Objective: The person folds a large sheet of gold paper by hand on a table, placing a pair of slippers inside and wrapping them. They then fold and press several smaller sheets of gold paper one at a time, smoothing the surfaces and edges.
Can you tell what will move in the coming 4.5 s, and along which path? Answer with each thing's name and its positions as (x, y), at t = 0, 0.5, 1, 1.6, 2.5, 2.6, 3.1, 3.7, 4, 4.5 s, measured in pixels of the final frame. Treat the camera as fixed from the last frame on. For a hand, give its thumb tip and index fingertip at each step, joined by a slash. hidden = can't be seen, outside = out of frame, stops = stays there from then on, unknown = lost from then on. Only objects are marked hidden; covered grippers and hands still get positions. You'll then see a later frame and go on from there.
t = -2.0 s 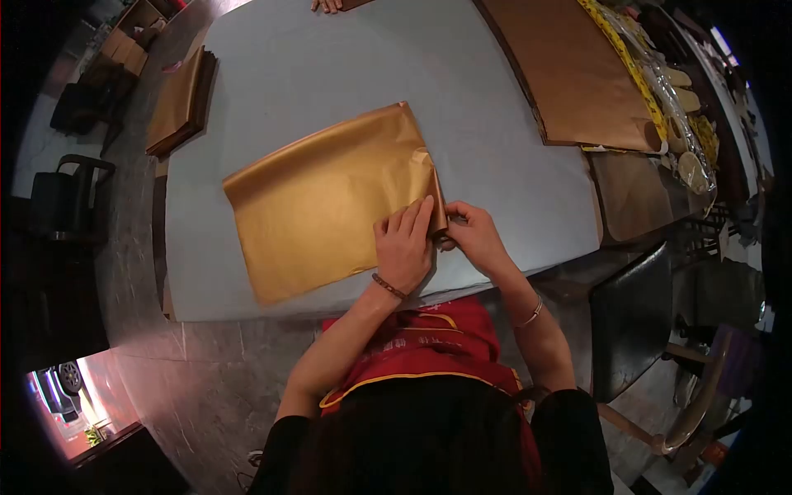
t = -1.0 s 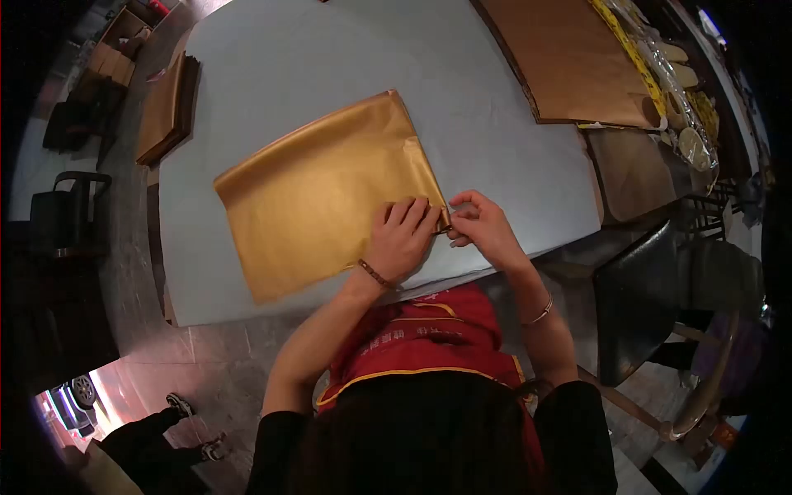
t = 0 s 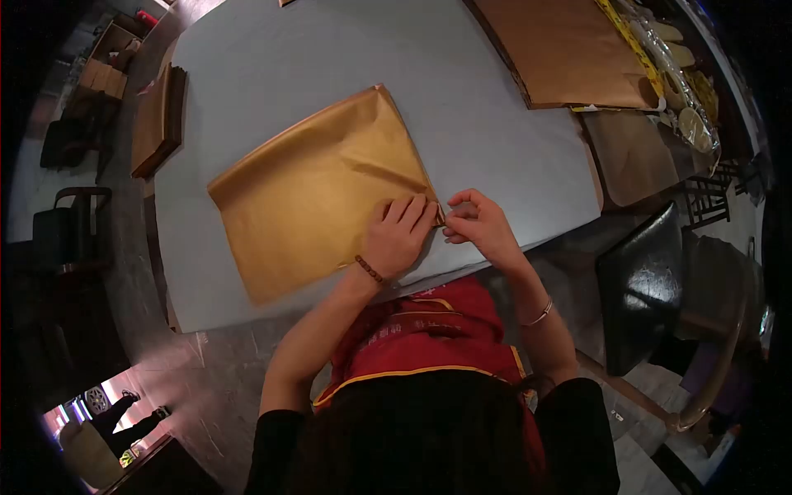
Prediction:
left hand: (426, 227)/(431, 204) (427, 227)/(433, 208) (424, 226)/(429, 207) (423, 227)/(427, 213) (394, 121)/(377, 92) (395, 119)/(375, 90) (390, 116)/(374, 88) (392, 115)/(379, 89) stops

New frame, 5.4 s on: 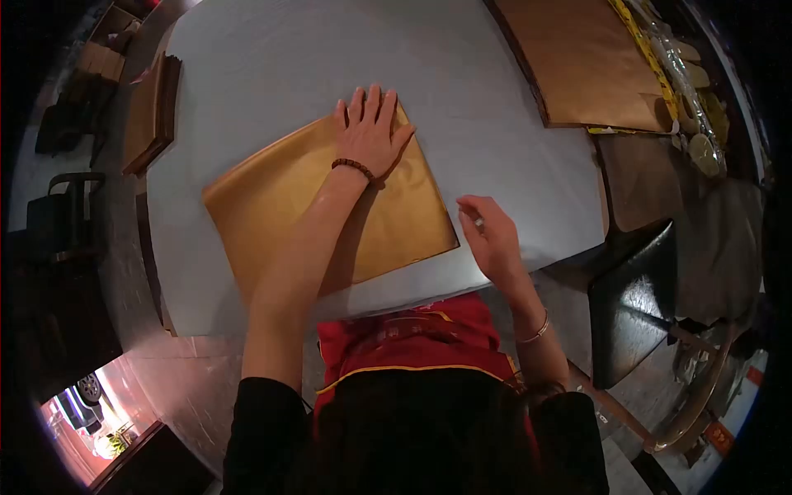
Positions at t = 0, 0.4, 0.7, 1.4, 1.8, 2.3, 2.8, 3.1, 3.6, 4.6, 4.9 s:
folded gold paper sheet: (330, 202) (317, 211) (315, 210) (319, 209) (319, 212) (319, 214) (317, 213) (321, 211) (303, 222) stops
left hand: (410, 126)/(390, 90) (409, 127)/(388, 90) (408, 124)/(387, 92) (390, 125)/(370, 94) (372, 135)/(347, 101) (338, 150)/(307, 120) (294, 168)/(262, 145) (271, 178)/(240, 161) (227, 225)/(207, 210) (243, 310)/(235, 287) (246, 309)/(237, 287)
right hand: (463, 216)/(463, 200) (395, 221)/(394, 193) (393, 201)/(391, 184) (389, 191)/(381, 166) (387, 192)/(380, 170) (387, 192)/(380, 169) (388, 191)/(379, 168) (387, 191)/(380, 169) (387, 192)/(380, 170) (456, 228)/(460, 198) (444, 236)/(446, 204)

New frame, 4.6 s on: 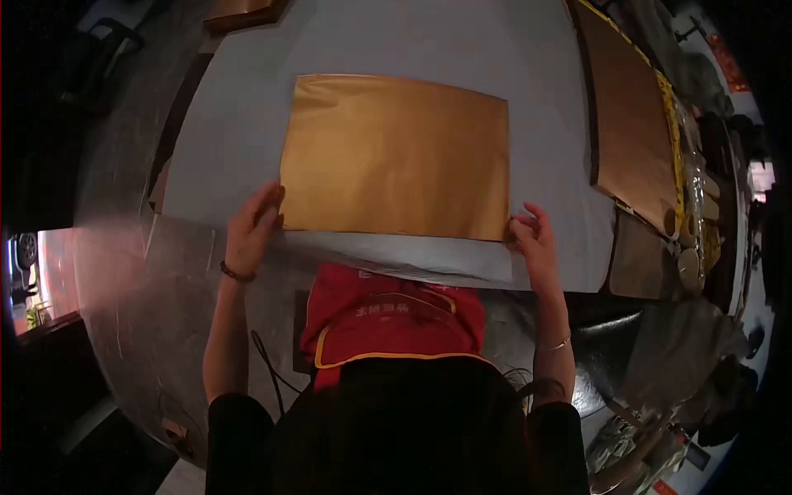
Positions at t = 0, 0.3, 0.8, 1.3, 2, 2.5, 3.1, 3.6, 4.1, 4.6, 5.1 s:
folded gold paper sheet: (396, 156) (397, 155) (378, 154) (389, 152) (390, 149) (386, 149) (388, 150) (397, 153) (404, 154) (396, 156) (386, 159)
left hand: (271, 209)/(273, 182) (278, 209)/(279, 182) (398, 221)/(409, 189) (305, 187)/(311, 170) (280, 182)/(272, 150) (280, 186)/(274, 161) (278, 197)/(277, 168) (275, 196)/(278, 167) (275, 202)/(284, 178) (278, 205)/(285, 187) (282, 213)/(278, 188)
right hand: (517, 222)/(523, 203) (508, 223)/(514, 201) (519, 204)/(515, 176) (507, 204)/(506, 186) (494, 212)/(493, 198) (495, 212)/(493, 198) (495, 212)/(494, 198) (507, 208)/(506, 194) (508, 209)/(508, 198) (501, 211)/(503, 204) (500, 210)/(500, 204)

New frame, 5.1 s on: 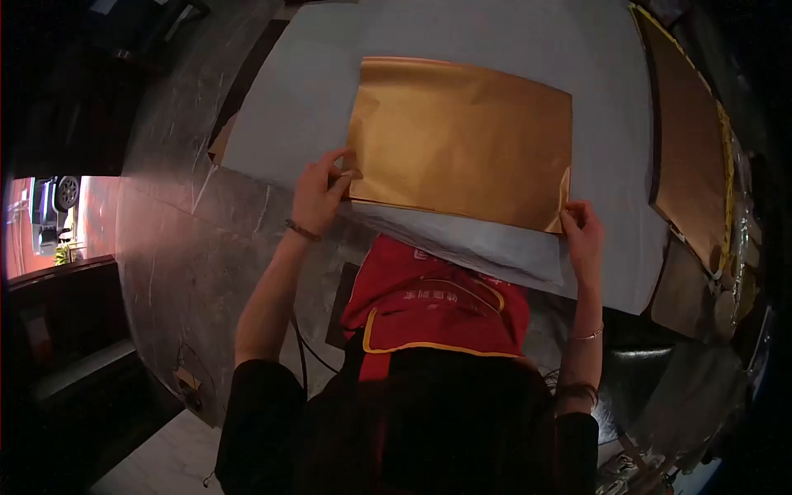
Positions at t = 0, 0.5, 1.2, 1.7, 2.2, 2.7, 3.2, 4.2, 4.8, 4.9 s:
left hand: (350, 178)/(348, 154) (343, 188)/(349, 165) (343, 191)/(350, 168) (348, 192)/(351, 176) (360, 158)/(369, 149) (359, 147)/(363, 146) (354, 157)/(365, 148) (352, 163)/(365, 149) stops

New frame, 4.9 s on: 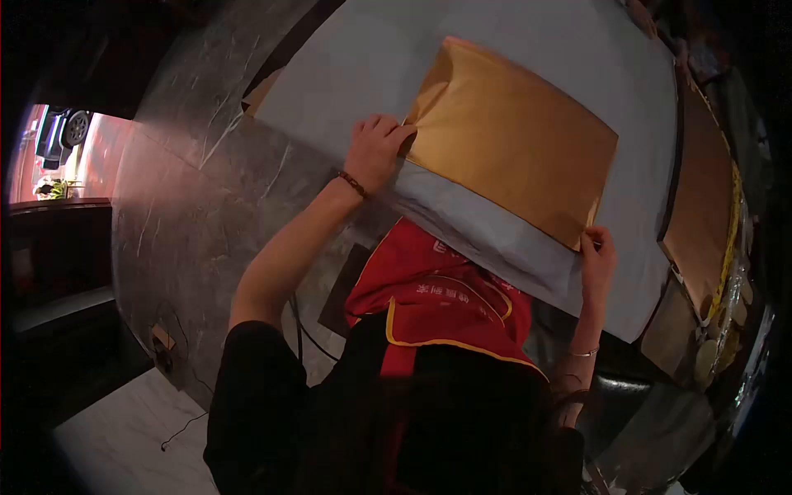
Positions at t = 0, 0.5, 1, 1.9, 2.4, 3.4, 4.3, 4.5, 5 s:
folded gold paper sheet: (515, 140) (512, 141) (522, 142) (540, 148) stops
left hand: (395, 140)/(412, 127) (397, 140)/(412, 130) (400, 146)/(411, 132) (436, 163)/(472, 162) (456, 185)/(474, 168) (460, 186)/(471, 170) stops

